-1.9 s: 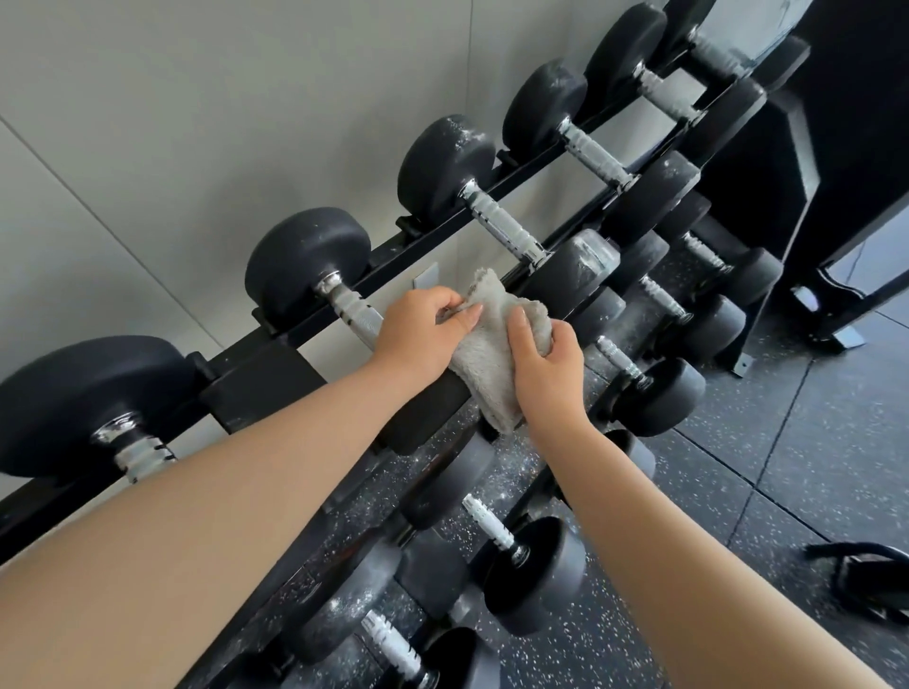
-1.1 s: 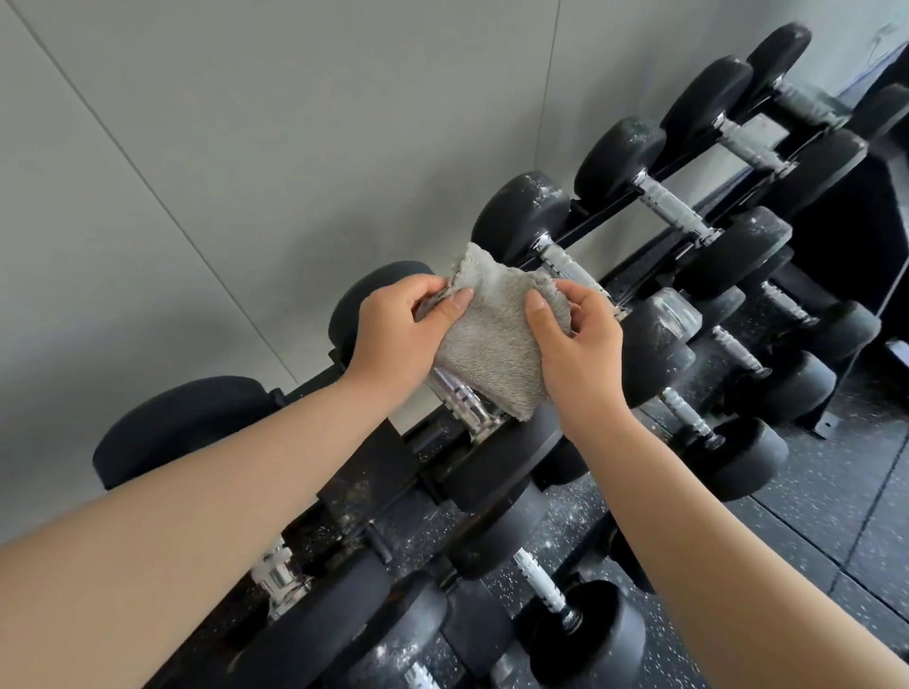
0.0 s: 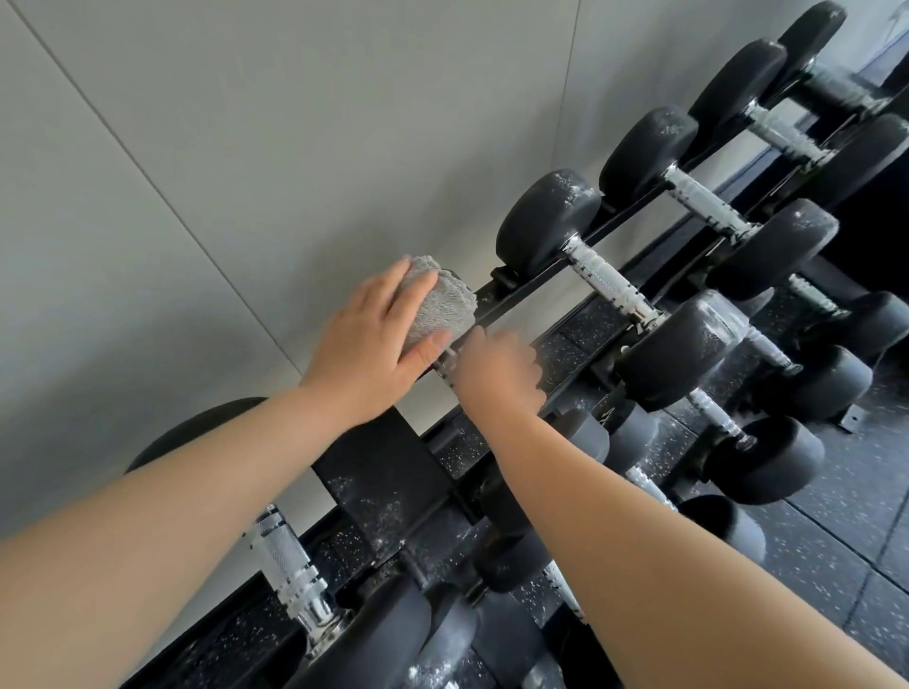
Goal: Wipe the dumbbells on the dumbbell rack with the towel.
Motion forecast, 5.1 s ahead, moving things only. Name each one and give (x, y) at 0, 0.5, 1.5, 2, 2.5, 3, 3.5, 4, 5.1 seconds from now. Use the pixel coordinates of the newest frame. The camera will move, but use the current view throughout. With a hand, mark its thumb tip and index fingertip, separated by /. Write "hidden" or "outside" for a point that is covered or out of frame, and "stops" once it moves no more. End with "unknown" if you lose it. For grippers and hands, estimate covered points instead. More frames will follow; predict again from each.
gray towel: (430, 303) (454, 284) (455, 301) (447, 300) (443, 301) (430, 301) (444, 300) (423, 309) (406, 416)
left hand: (442, 329)/(427, 277) (480, 276)/(464, 265) (481, 274)/(460, 286) (456, 301)/(490, 268) (480, 290)/(480, 276) (459, 296)/(466, 274) (479, 291)/(484, 270) (443, 296)/(447, 284) (381, 376)/(382, 398)
right hand: (482, 327)/(496, 337) (478, 326)/(498, 322) (482, 325)/(483, 327) (483, 325)/(485, 329) (479, 324)/(479, 336) (479, 322)/(478, 335) (478, 324)/(473, 340) (481, 323)/(470, 343) (425, 379)/(450, 398)

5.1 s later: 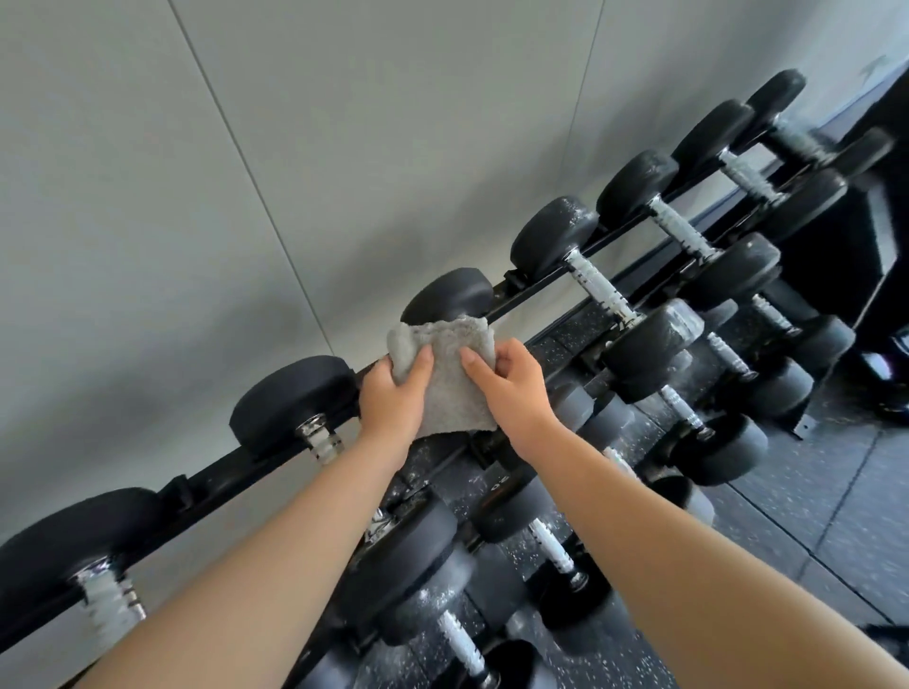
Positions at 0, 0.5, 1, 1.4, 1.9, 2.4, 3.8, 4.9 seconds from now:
gray towel: (446, 375) (534, 358) (632, 334) (676, 313) (667, 322) (650, 314) (665, 308) (677, 313)
left hand: (430, 344)/(427, 362) (527, 299)/(515, 314) (626, 269)/(600, 298) (672, 272)/(639, 273) (651, 298)/(638, 308) (640, 279)/(641, 282) (631, 288)/(609, 296) (636, 298)/(614, 296)
right hand: (462, 348)/(480, 363) (576, 339)/(567, 366) (676, 319)/(662, 349) (717, 290)/(711, 306) (709, 286)/(696, 299) (666, 290)/(690, 285) (651, 292)/(658, 289) (680, 281)/(672, 300)

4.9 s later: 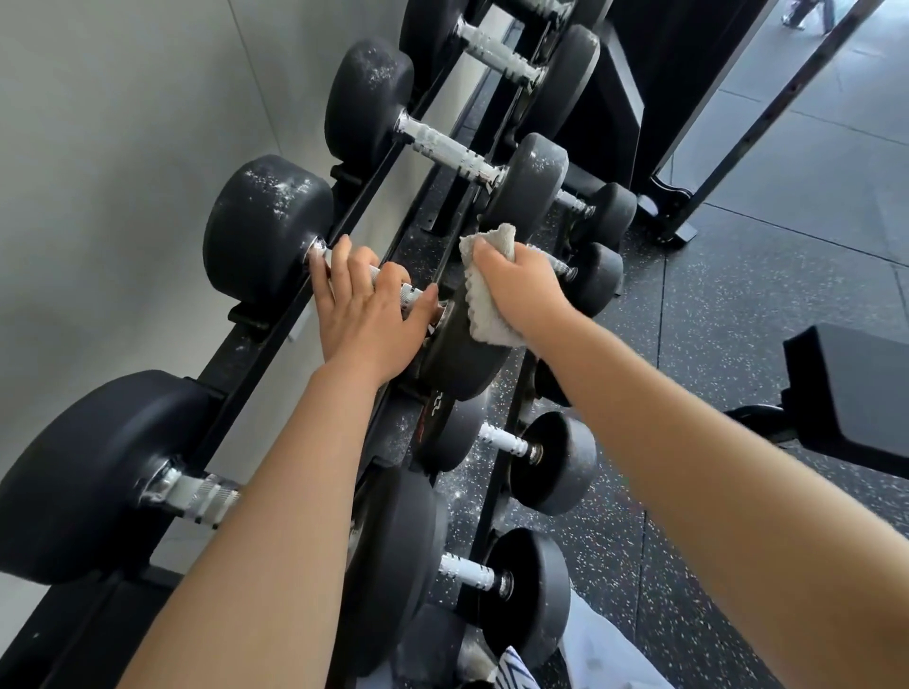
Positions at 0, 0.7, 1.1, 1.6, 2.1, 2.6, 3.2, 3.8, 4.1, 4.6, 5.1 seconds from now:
gray towel: (487, 287) (482, 306) (496, 276) (488, 294) (475, 321) (495, 282) (487, 313) (488, 312) (501, 311) (513, 267) (461, 200)
left hand: (429, 282)/(403, 283) (430, 283)/(402, 284) (430, 284)/(402, 284) (430, 283)/(401, 285) (431, 283)/(399, 283) (432, 281)/(399, 280) (429, 282)/(398, 281) (439, 226)/(419, 257) (537, 270)/(482, 289) (503, 234)/(503, 260) (433, 175)/(432, 185)
right hand: (474, 240)/(474, 273) (477, 254)/(474, 289) (476, 253)/(480, 268) (482, 244)/(478, 274) (469, 301)/(483, 278) (484, 238)/(480, 262) (488, 265)/(481, 283) (519, 242)/(503, 234) (516, 259)/(508, 287) (516, 234)/(529, 231) (479, 146)/(482, 156)

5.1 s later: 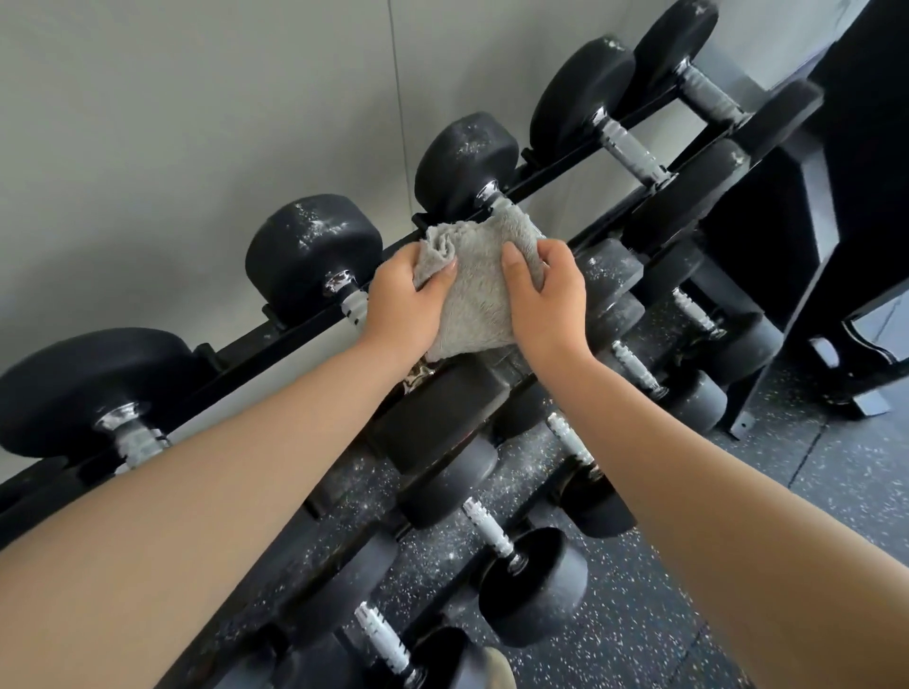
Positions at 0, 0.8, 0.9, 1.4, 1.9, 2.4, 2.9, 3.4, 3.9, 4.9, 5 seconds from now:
gray towel: (476, 284) (311, 237) (315, 239) (334, 231) (341, 249) (332, 255) (310, 248) (340, 243) (309, 262) (315, 260) (317, 256)
left hand: (454, 253)/(451, 262) (263, 207)/(261, 215) (263, 204)/(258, 213) (344, 233)/(346, 214) (372, 207)/(369, 210) (405, 215)/(391, 228) (359, 237)/(364, 213) (393, 192)/(346, 212) (312, 202)/(339, 192) (328, 204)/(352, 194) (329, 191)/(353, 187)
right hand: (510, 240)/(514, 249) (328, 180)/(358, 202) (361, 191)/(385, 207) (382, 287)/(402, 293) (391, 265)/(416, 262) (396, 262)/(415, 261) (400, 258)/(409, 268) (401, 257)/(410, 269) (394, 256)/(396, 297) (390, 253)/(402, 289) (388, 253)/(401, 290)

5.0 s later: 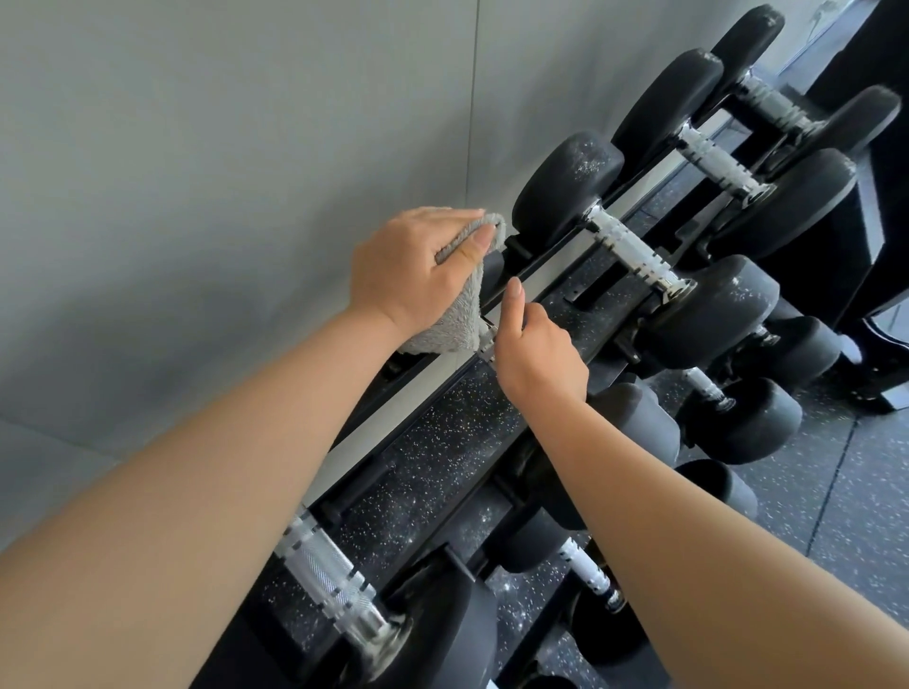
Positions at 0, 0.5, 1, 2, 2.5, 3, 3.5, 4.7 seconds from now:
gray towel: (453, 291) (454, 269) (447, 278) (446, 272) (445, 274) (433, 304) (501, 354) (738, 288)
left hand: (486, 221)/(486, 214) (481, 190)/(445, 244) (430, 188)/(406, 250) (423, 191)/(414, 245) (403, 202)/(335, 187) (405, 268)/(369, 312) (477, 315)/(456, 326) (683, 235)/(664, 251)
right hand: (519, 282)/(510, 319) (517, 281)/(513, 315) (518, 284)/(515, 311) (518, 284)/(512, 314) (514, 280)/(498, 305) (493, 260)/(471, 330) (506, 287)/(513, 319) (791, 239)/(798, 217)

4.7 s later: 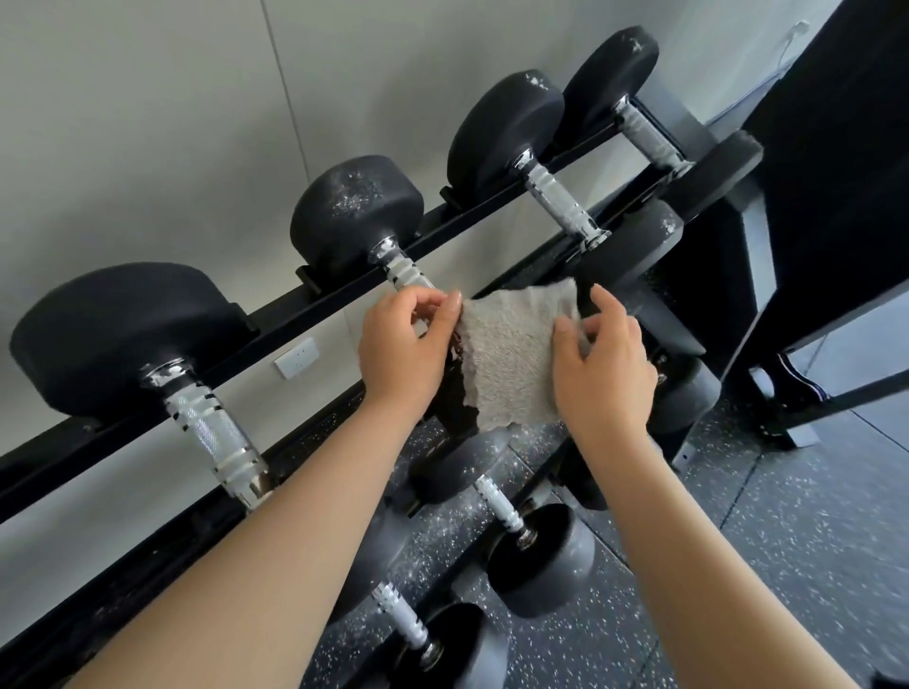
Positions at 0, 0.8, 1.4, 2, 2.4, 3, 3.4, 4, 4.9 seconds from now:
gray towel: (517, 355) (515, 339) (505, 326) (521, 329) (525, 330) (520, 332) (522, 324) (522, 349) (515, 355)
right hand: (568, 308)/(593, 280) (501, 299)/(486, 302) (516, 300)/(492, 309) (534, 317)/(509, 355) (485, 294)/(499, 280) (506, 308)/(497, 306) (513, 301)/(496, 300) (534, 301)/(558, 263) (491, 331)/(483, 323)

